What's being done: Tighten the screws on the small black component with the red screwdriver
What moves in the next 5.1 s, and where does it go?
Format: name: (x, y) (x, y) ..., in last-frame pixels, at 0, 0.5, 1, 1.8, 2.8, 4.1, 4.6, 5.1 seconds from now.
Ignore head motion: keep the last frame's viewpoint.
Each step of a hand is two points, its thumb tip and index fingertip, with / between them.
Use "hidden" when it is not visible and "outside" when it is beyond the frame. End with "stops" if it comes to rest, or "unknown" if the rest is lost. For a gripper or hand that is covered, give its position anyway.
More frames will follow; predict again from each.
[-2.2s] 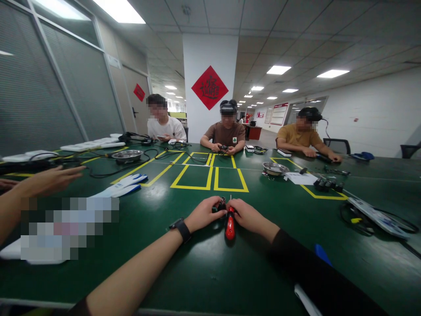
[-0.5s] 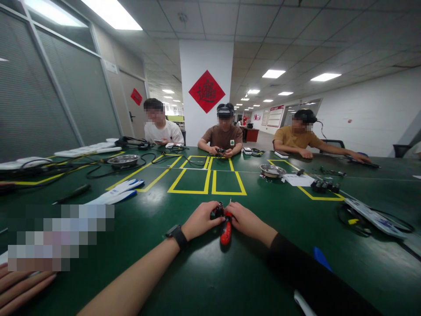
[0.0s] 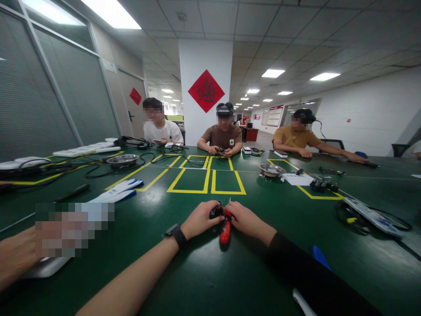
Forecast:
red and black screwdriver: (226, 228) (226, 229) (226, 230) (225, 229) (226, 229) (248, 182) (249, 193) (247, 195)
right hand: (232, 217)/(225, 216) (232, 217)/(225, 216) (232, 217)/(224, 216) (232, 217)/(224, 216) (232, 217)/(225, 217) (242, 192)/(240, 187) (238, 201)/(235, 197) (235, 204)/(232, 200)

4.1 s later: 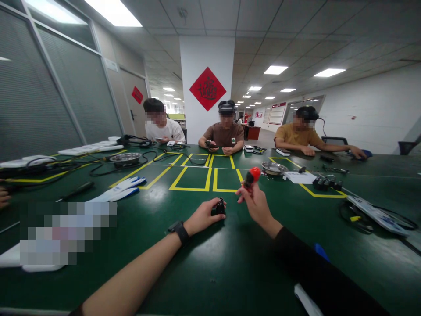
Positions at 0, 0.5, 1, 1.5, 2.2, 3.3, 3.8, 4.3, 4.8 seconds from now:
red and black screwdriver: (250, 179) (252, 191) (249, 193) (248, 185) (244, 177) (246, 178) stops
right hand: (244, 189)/(242, 185) (240, 199)/(237, 195) (237, 201)/(234, 197) (238, 196)/(237, 191) (238, 191)/(237, 184) (237, 192)/(238, 186) (240, 191)/(237, 184) (242, 191)/(239, 184) (238, 192)/(239, 186)

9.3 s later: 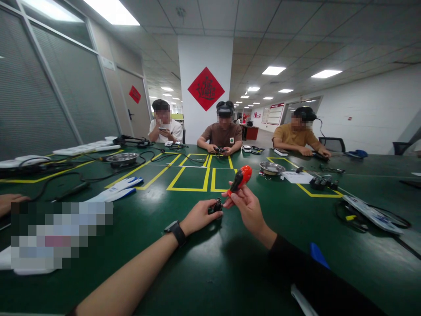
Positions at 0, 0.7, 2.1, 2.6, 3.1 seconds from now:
red and black screwdriver: (239, 181) (243, 181) (247, 182) stops

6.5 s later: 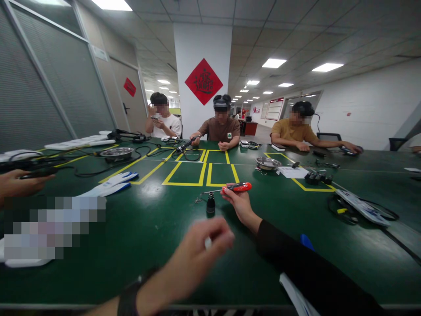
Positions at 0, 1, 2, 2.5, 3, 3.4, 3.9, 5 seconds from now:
red and black screwdriver: (236, 188) (238, 186) (222, 212) (218, 215) stops
left hand: (234, 236)/(244, 262) (202, 195)/(203, 191) (200, 188)/(205, 184) (210, 201)/(215, 201) (209, 202)/(216, 198) (206, 196)/(209, 188) (215, 210)/(214, 200) (215, 211)/(212, 203)
right hand: (227, 189)/(228, 185) (231, 188)/(230, 184) (227, 204)/(217, 204) (214, 205)/(215, 204) (215, 202)/(215, 203) (219, 198)/(217, 198) (218, 204)/(218, 203) (215, 207)/(217, 207)

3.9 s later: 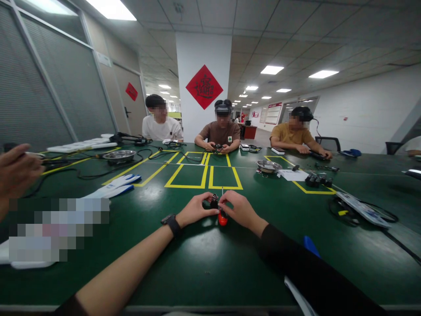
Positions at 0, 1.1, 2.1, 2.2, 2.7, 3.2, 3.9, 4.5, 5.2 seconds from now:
red and black screwdriver: (223, 216) (223, 216) (223, 216) (223, 216) (223, 214) (224, 219) (226, 214) (260, 175) (254, 180)
left hand: (218, 212)/(217, 203) (219, 213)/(215, 205) (219, 206)/(218, 201) (220, 206)/(219, 202) (221, 203)/(218, 201) (221, 205)/(221, 201) stops
right hand: (222, 206)/(221, 205) (219, 209)/(220, 209) (250, 215)/(255, 207) (249, 212)/(254, 208) (231, 203)/(225, 199) (229, 208)/(223, 206) (231, 212)/(228, 206) (244, 185)/(242, 180) (238, 190)/(235, 185)

